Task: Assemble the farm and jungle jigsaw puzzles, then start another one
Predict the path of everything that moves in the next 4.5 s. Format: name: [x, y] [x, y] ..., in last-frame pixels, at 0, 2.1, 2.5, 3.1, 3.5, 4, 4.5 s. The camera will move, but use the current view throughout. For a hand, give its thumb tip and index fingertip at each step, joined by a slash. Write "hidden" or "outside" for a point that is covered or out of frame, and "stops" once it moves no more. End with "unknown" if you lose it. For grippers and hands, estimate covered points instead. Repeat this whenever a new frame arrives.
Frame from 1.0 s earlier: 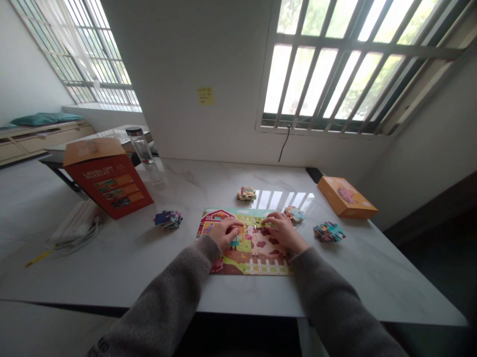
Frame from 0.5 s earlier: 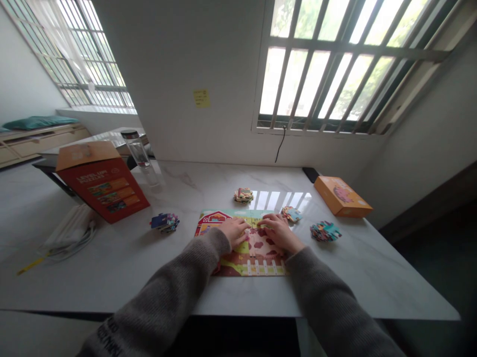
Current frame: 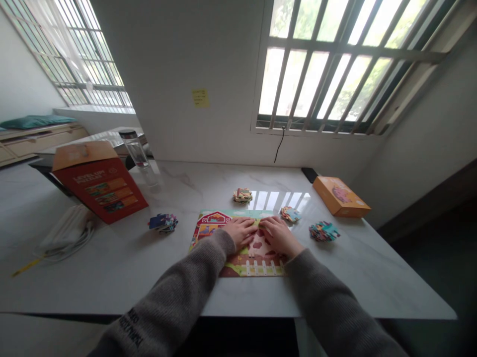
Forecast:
stack of yellow-green jungle puzzle pieces: [242, 195] [234, 194] [233, 195] [231, 191] [232, 193] [220, 217] [152, 247]
left hand: [254, 237]/[257, 229] [225, 226]/[230, 223] [225, 227]/[230, 224] [221, 221]/[227, 218] [220, 219]/[225, 214] [227, 221]/[227, 209] [162, 242]/[162, 232]
right hand: [264, 229]/[258, 228] [231, 200]/[238, 189] [231, 201]/[235, 189] [230, 198]/[228, 186] [234, 201]/[230, 186] [232, 222]/[228, 207] [248, 223]/[246, 213]

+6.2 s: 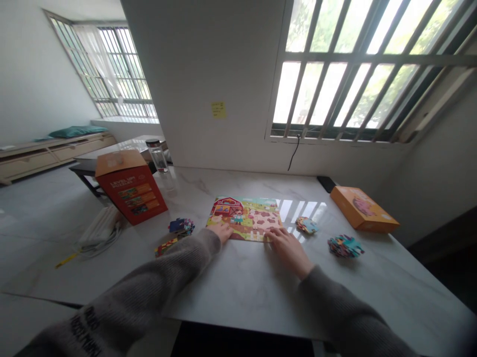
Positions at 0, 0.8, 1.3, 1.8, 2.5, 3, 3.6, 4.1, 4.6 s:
assembled farm jigsaw puzzle: [244, 218] [234, 190] [229, 183] [225, 179] stops
left hand: [225, 233]/[230, 235] [227, 203]/[228, 200] [231, 201]/[226, 196] [228, 197]/[223, 191] [228, 196]/[224, 190] [231, 201]/[225, 194] [247, 231]/[244, 219] [248, 241]/[248, 228] [248, 242]/[249, 231]
right hand: [273, 241]/[264, 236] [255, 203]/[248, 200] [248, 195]/[242, 193] [242, 193]/[239, 188] [244, 197]/[244, 192] [244, 202]/[245, 195] [253, 234]/[251, 222] [265, 248]/[257, 239] [277, 232]/[271, 226]

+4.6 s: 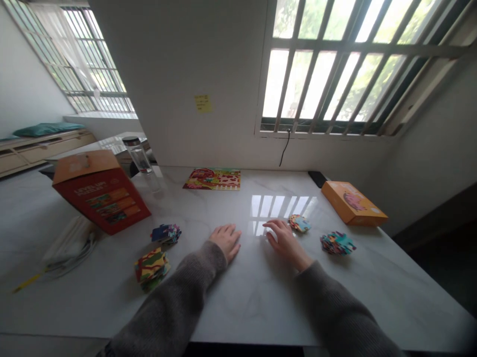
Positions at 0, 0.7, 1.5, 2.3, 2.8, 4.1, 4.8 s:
stack of yellow-green jungle puzzle pieces: [152, 269] [152, 267] [244, 244] [250, 241] [248, 244] [247, 250] [250, 252]
yellow and green patterned puzzle piece: [151, 263] [152, 262] [245, 239] [250, 236] [233, 220] hidden hidden
red and orange puzzle piece: hidden hidden hidden hidden [248, 239] [227, 229] [225, 228]
pale cream and blue puzzle piece: hidden hidden hidden hidden hidden [245, 238] [256, 222]
left hand: [239, 246]/[240, 233] [148, 282]/[147, 266] [236, 263]/[243, 246] [246, 250]/[243, 236] [232, 230]/[227, 223] [229, 233]/[224, 227] [249, 262]/[246, 250]
right hand: [268, 233]/[262, 228] [253, 247]/[245, 241] [253, 245]/[248, 233] [253, 246]/[254, 221] [251, 248]/[250, 223] [254, 247]/[254, 238] [260, 231]/[264, 224]

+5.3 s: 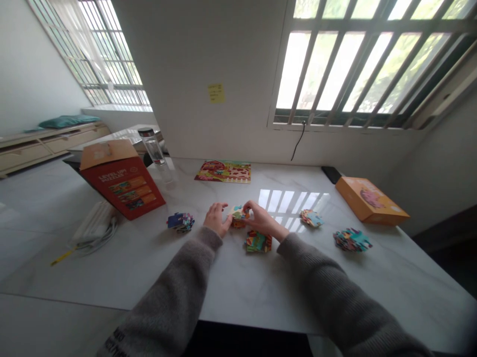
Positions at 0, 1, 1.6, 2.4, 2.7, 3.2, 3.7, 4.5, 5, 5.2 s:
stack of yellow-green jungle puzzle pieces: [258, 242] [260, 237] [257, 223] [255, 228] [248, 224] [247, 226] [236, 216] [253, 232] [251, 230] [250, 229]
teal and orange puzzle piece: [258, 239] [261, 234] [258, 221] [257, 226] [259, 229] [264, 219] [260, 235] [249, 262] stops
green puzzle piece with cream edge: hidden hidden hidden hidden hidden [253, 229] [241, 214] [259, 235] [262, 234] [264, 231]
left hand: [230, 215]/[229, 208] [244, 224]/[246, 221] [255, 229]/[250, 211] [251, 234]/[254, 219] [253, 231]/[251, 214] [251, 229]/[249, 215] [239, 215]/[235, 205] [258, 236]/[257, 223] [254, 229]/[253, 221] [254, 229]/[252, 216]
right hand: [242, 221]/[244, 212] [259, 239]/[260, 234] [263, 223]/[261, 221] [261, 232]/[258, 230] [265, 224]/[263, 227] [273, 219]/[273, 213] [263, 236]/[265, 238] [265, 234]/[268, 230] [270, 228]/[274, 232] [274, 226]/[276, 231]

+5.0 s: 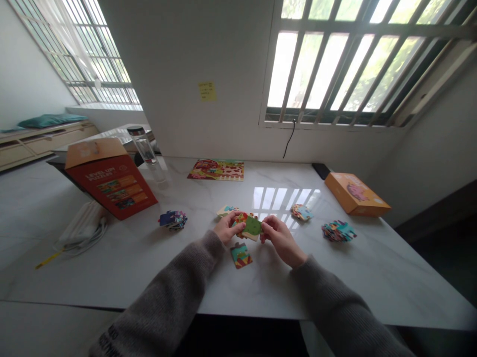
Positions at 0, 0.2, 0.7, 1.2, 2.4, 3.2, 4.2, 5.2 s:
stack of yellow-green jungle puzzle pieces: [244, 225] [242, 224] [244, 224] [230, 210] [228, 214] stops
teal and orange puzzle piece: [241, 256] [241, 256] [241, 256] [241, 256] [241, 255] [233, 261] [233, 260] [231, 254]
green puzzle piece with cream edge: [253, 227] [254, 225] [255, 224] [265, 217] [271, 225] stops
green and blue striped puzzle piece: hidden hidden hidden [231, 204] [230, 209] [230, 209] [250, 245] [254, 253]
left hand: [246, 224]/[245, 216] [245, 224]/[245, 212] [249, 226]/[247, 214] [229, 210]/[228, 198] [240, 266]/[240, 245] [225, 251]/[229, 241] [230, 270]/[231, 245] [227, 263]/[228, 244]
right hand: [261, 222]/[265, 226] [264, 220]/[267, 225] [261, 222]/[263, 223] [270, 216]/[273, 218] [275, 225]/[277, 221] [249, 221]/[240, 217] [262, 252]/[254, 244] [263, 260]/[247, 244]

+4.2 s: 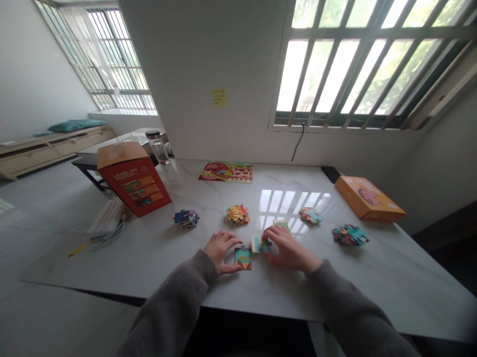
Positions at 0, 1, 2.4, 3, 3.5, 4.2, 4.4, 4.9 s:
teal and orange puzzle piece: [243, 259] [241, 253] [241, 248] stops
green and blue striped puzzle piece: [260, 245] [264, 253] [263, 248] [267, 252] [275, 254] [268, 256] stops
left hand: [240, 268]/[241, 244] [237, 262]/[238, 243] [236, 252]/[240, 238] [236, 255]/[239, 244] [236, 254]/[239, 243] [236, 254]/[238, 244] [236, 254]/[238, 243] [231, 231]/[233, 225]
right hand: [271, 252]/[264, 244] [272, 260]/[257, 244] [279, 244]/[271, 240] [275, 248]/[278, 252] [277, 258]/[274, 245] [278, 267]/[273, 262] [282, 262]/[276, 255] [278, 264]/[273, 259]

